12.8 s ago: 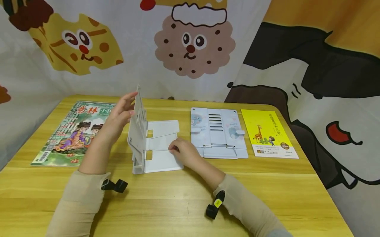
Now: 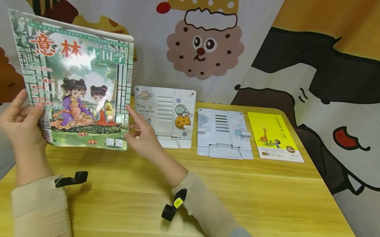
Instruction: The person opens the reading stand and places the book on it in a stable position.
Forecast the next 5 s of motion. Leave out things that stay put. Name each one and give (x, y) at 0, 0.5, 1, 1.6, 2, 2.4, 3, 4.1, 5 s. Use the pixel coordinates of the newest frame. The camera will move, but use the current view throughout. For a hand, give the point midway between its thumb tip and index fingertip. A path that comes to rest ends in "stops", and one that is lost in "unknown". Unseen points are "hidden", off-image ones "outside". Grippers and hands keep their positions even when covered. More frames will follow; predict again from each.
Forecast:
green illustrated magazine: (80, 86) (104, 74) (107, 75) (109, 72) (110, 73) (111, 73) (109, 75) (111, 88) (108, 104)
left hand: (32, 97) (63, 90) (64, 89) (70, 85) (71, 86) (69, 85) (69, 84) (76, 95) (77, 101)
right hand: (125, 120) (150, 110) (150, 109) (150, 108) (151, 108) (151, 108) (150, 108) (152, 114) (150, 116)

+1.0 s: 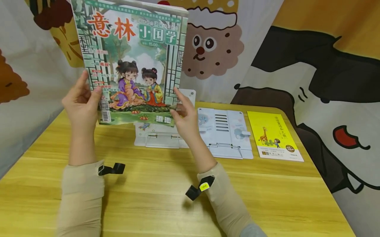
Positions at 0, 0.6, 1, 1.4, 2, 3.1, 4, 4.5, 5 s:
green illustrated magazine: (134, 67) (134, 63) (135, 64) (136, 64) (135, 66) (136, 79) (133, 94) stops
left hand: (94, 80) (98, 76) (99, 77) (98, 76) (98, 75) (103, 85) (104, 91) (96, 82) (119, 79)
right hand: (172, 99) (172, 98) (173, 99) (173, 98) (173, 99) (174, 104) (172, 106) (175, 105) (190, 112)

